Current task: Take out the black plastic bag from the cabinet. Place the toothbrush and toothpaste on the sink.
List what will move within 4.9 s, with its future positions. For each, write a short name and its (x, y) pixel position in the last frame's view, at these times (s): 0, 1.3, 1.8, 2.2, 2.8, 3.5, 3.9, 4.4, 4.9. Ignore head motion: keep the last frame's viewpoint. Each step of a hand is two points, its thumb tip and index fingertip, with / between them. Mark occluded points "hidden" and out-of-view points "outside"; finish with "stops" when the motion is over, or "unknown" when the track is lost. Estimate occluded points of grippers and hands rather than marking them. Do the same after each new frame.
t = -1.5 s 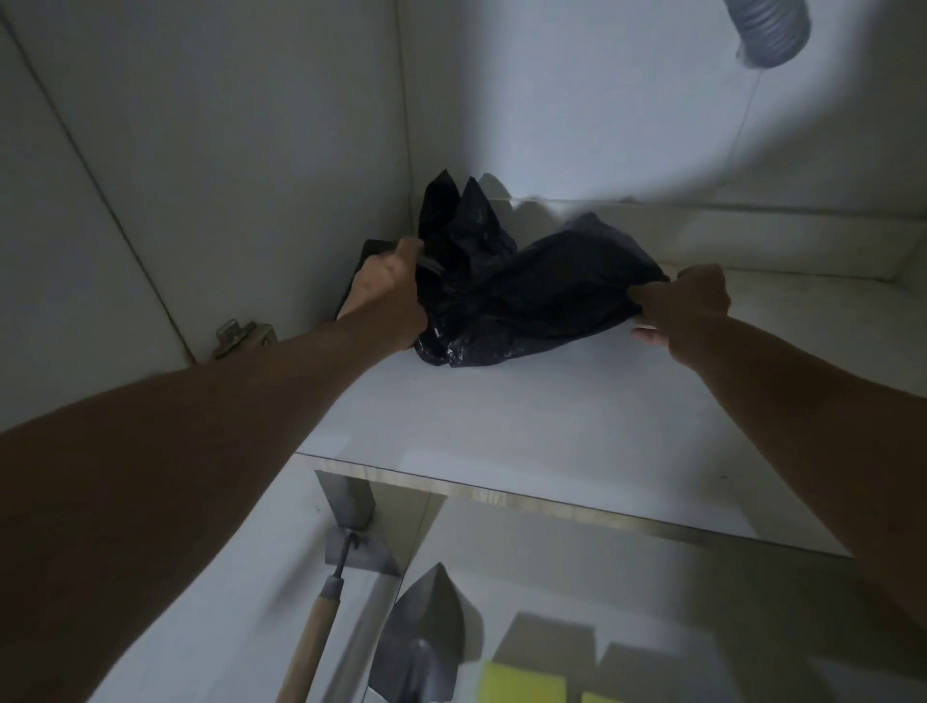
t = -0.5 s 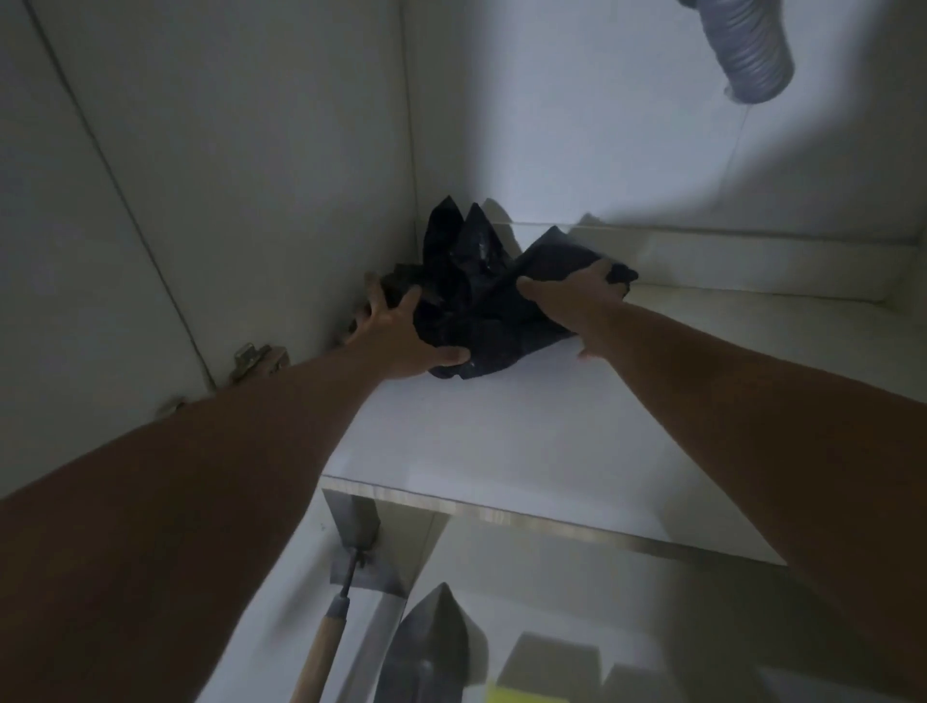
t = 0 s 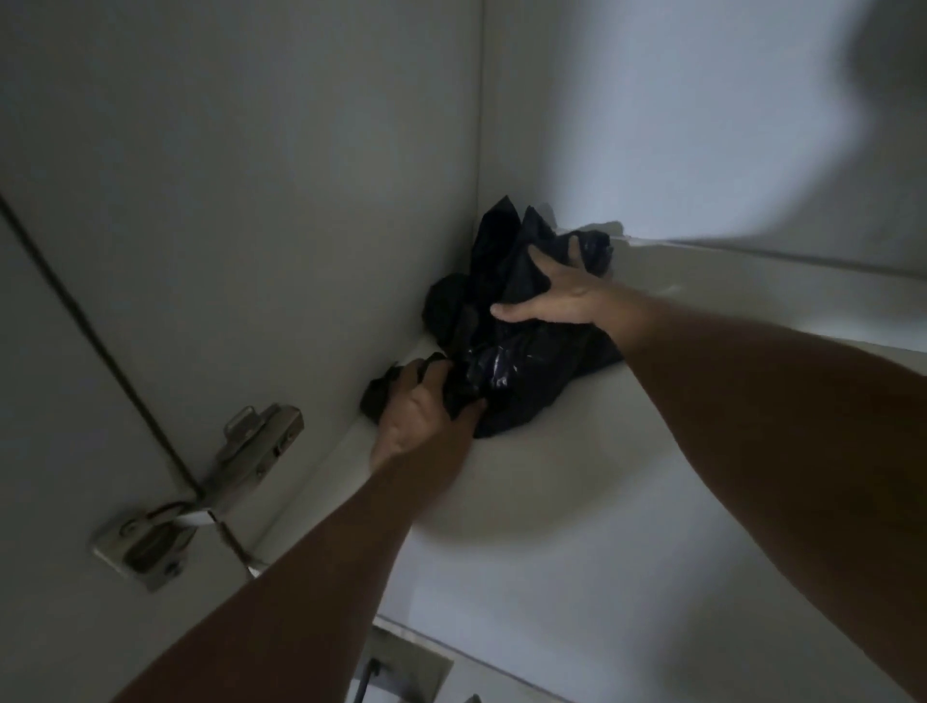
left hand: (479, 397)/(453, 358) outside unknown
right hand: (493, 314)/(533, 248) outside unknown

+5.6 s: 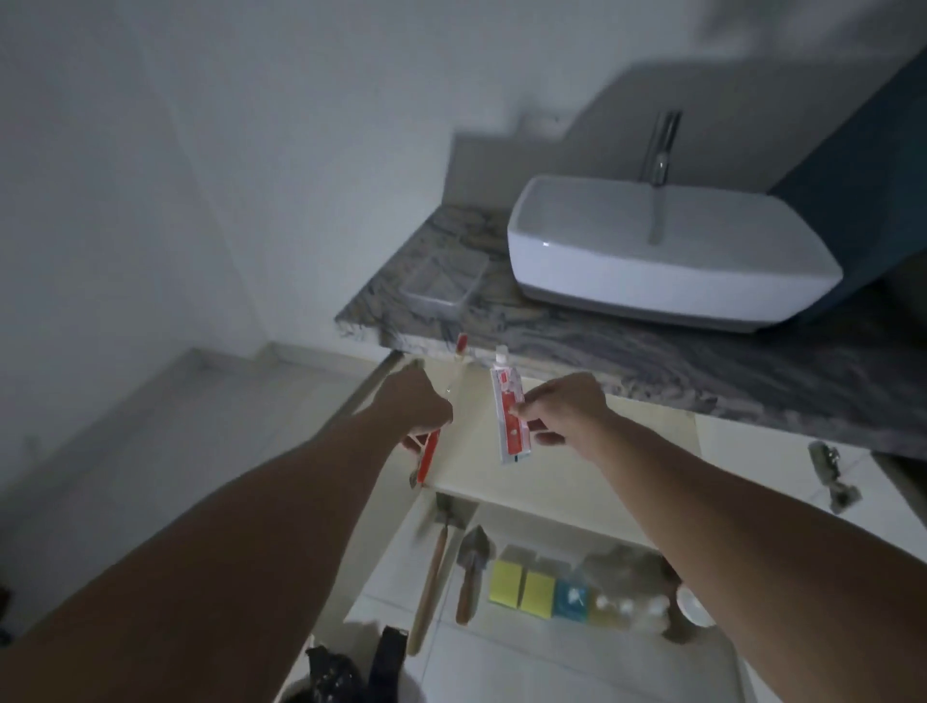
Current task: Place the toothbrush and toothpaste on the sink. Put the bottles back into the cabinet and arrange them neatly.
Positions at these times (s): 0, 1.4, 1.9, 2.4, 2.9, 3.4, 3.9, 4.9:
red toothbrush: (439, 413) (437, 267) (447, 259) hidden hidden hidden hidden hidden
red and white toothpaste tube: (510, 410) (456, 264) (466, 263) hidden hidden hidden hidden hidden
large pump bottle of amber liquid: (688, 612) (688, 612) (688, 612) (688, 612) (688, 612) (691, 605) (697, 593) (684, 452)
left hand: (443, 418)/(434, 420) (445, 275)/(433, 273) (543, 370)/(535, 371) (670, 520)/(658, 500) (666, 577)/(672, 571) (678, 588)/(677, 586) (673, 581)/(696, 577) (691, 478)/(675, 446)
right hand: (510, 411)/(522, 408) (474, 279)/(476, 281) (575, 377)/(580, 374) (722, 544)/(734, 546) (710, 620)/(720, 603) (673, 611)/(707, 591) (682, 591)/(706, 576) (684, 445)/(703, 435)

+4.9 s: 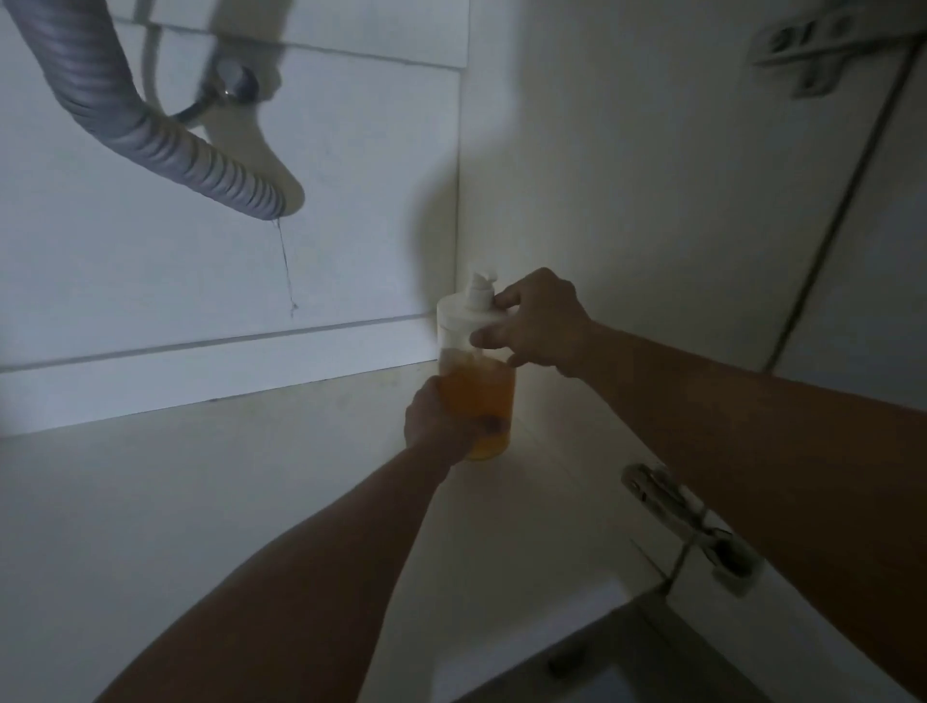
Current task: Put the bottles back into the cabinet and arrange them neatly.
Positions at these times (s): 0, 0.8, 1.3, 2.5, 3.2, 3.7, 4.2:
large pump bottle of amber liquid: (475, 374) (441, 324) stops
cream pump bottle: hidden hidden hidden outside (708, 685) (537, 425) (488, 381)
small clear pump bottle: hidden hidden hidden outside outside (463, 478) (448, 425)
left hand: (512, 423)/(454, 383) (452, 368)/(430, 360) (456, 396)/(409, 371) outside outside/(566, 688) (468, 494)/(466, 448) (469, 442)/(443, 390)
right hand: (469, 342)/(490, 309) (451, 293)/(456, 277) (475, 337)/(479, 299) outside outside/(682, 575) (544, 448)/(538, 378) (478, 387)/(491, 352)

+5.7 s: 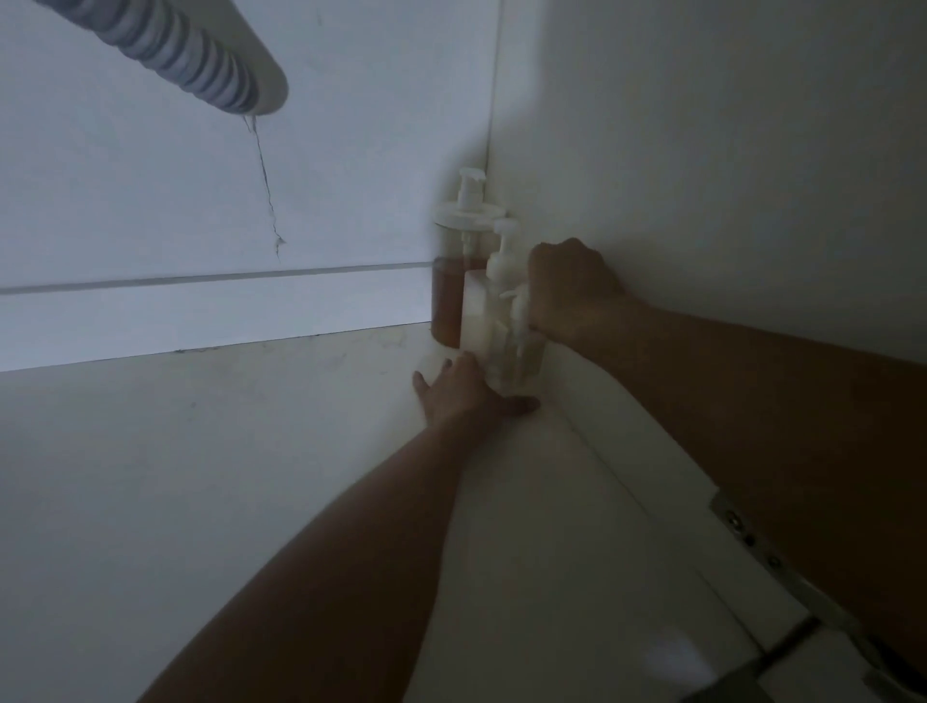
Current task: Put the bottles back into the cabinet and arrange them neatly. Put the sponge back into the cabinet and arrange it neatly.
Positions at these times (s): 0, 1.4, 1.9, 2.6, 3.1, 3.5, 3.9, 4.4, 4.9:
small pump bottle of yellow liquid: hidden outside outside (539, 410) (534, 389) (514, 382) stops
square blue pump bottle: hidden outside outside (464, 466) (475, 442) (569, 447) (571, 427) stops
left hand: (536, 393)/(481, 369) outside unknown
right hand: (539, 296)/(538, 280) outside outside (513, 431)/(562, 374) (509, 384)/(564, 359) (566, 408)/(572, 378) (593, 391)/(581, 362) outside outside

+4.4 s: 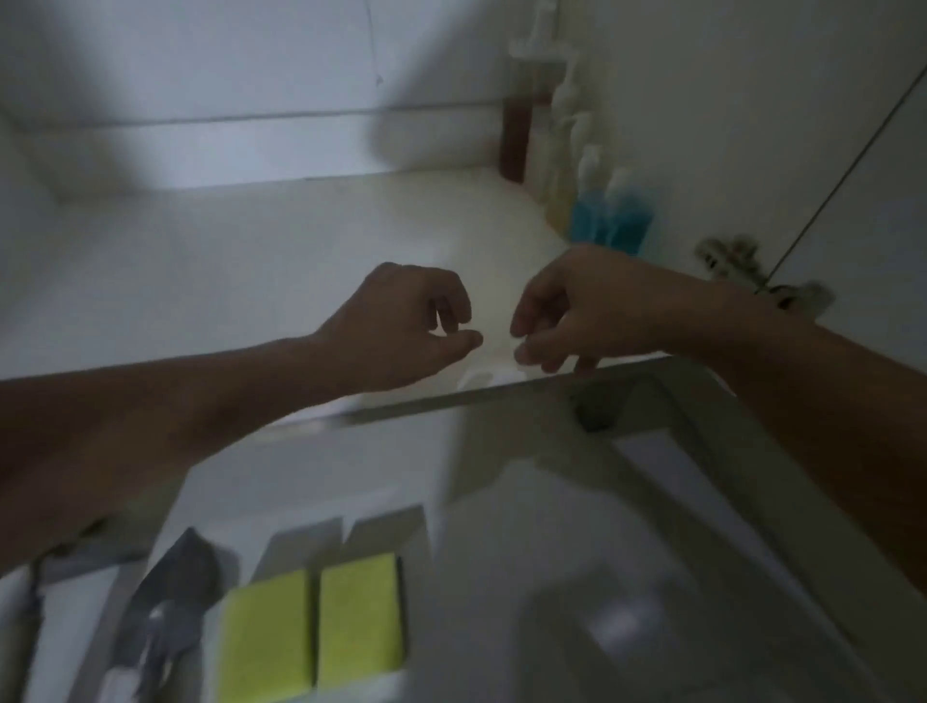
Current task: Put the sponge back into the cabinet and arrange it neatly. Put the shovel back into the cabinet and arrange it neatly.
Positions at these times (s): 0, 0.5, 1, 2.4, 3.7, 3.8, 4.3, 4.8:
yellow sponge with green base: (267, 635) (266, 650) (300, 582) (433, 170) stops
yellow sponge with green base: (361, 618) (350, 627) (401, 556) (486, 167) stops
small hoe with long wooden handle: (22, 638) (22, 638) (22, 638) (22, 638) (22, 638) (22, 638) (22, 638) outside
pointed trowel with wooden handle: (156, 638) (156, 638) (156, 638) (156, 638) (156, 638) (156, 638) (156, 638) outside
left hand: (487, 334)/(469, 323) outside/(301, 536) (343, 649)/(359, 489) (442, 194)/(445, 164) (373, 333)/(369, 318) (314, 371)/(321, 359) outside/(14, 606) outside/(11, 601)
right hand: (515, 355)/(517, 339) (399, 657)/(375, 555) (441, 605)/(399, 486) (498, 208)/(476, 171) (427, 304)/(415, 302) (381, 341)/(378, 335) (139, 679)/(139, 661) outside/(143, 612)

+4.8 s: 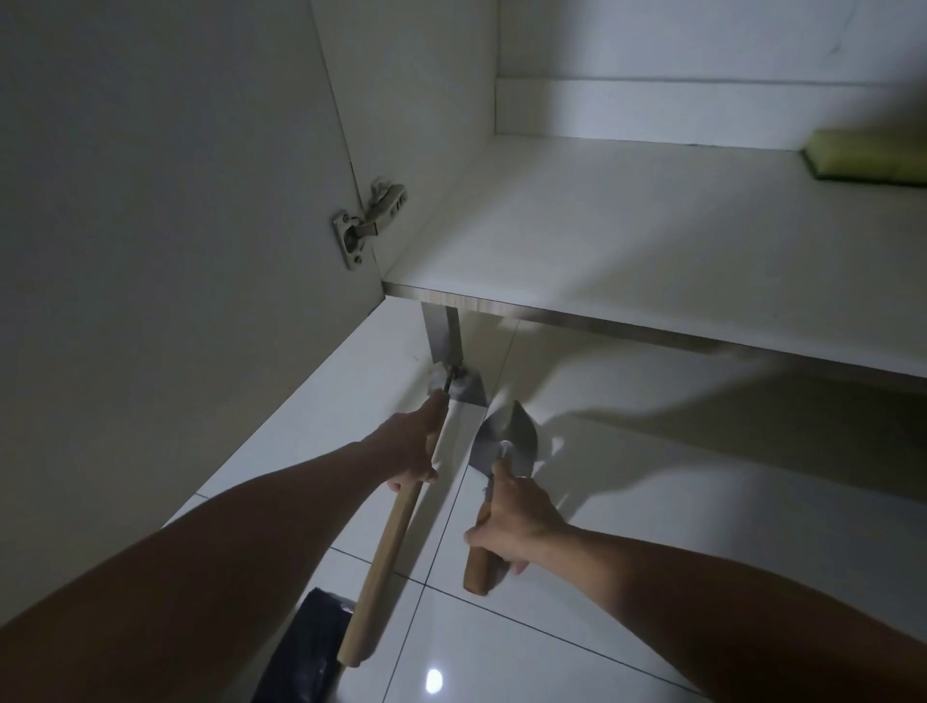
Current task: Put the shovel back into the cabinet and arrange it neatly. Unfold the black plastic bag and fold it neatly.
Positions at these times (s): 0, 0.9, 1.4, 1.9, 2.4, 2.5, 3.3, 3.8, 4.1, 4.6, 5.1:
black plastic bag: (301, 655) (301, 655) (301, 655) (301, 655) (301, 655) (301, 655) (301, 655) (301, 655) (301, 655) (301, 655) outside
small hoe with long wooden handle: (401, 515) (415, 445) (612, 273) (684, 207) (688, 207) (683, 206) (710, 177) stops
pointed trowel with wooden handle: (497, 490) (556, 432) (748, 246) (777, 213) (768, 197) (765, 196) (778, 182) (771, 186) stops
left hand: (435, 479)/(447, 390) (451, 396)/(460, 251) (652, 216)/(653, 108) (715, 171)/(707, 138) (728, 186)/(691, 171) (717, 196)/(688, 177) (727, 191)/(690, 194) (706, 243)/(646, 233) (578, 376)/(529, 350) outside outside
right hand: (469, 534)/(502, 440) (570, 500)/(552, 413) (762, 280)/(747, 224) (785, 226)/(787, 203) (777, 190)/(795, 192) (773, 190)/(784, 188) (801, 173)/(798, 218) (762, 225)/(789, 200) (662, 305)/(672, 289) outside outside

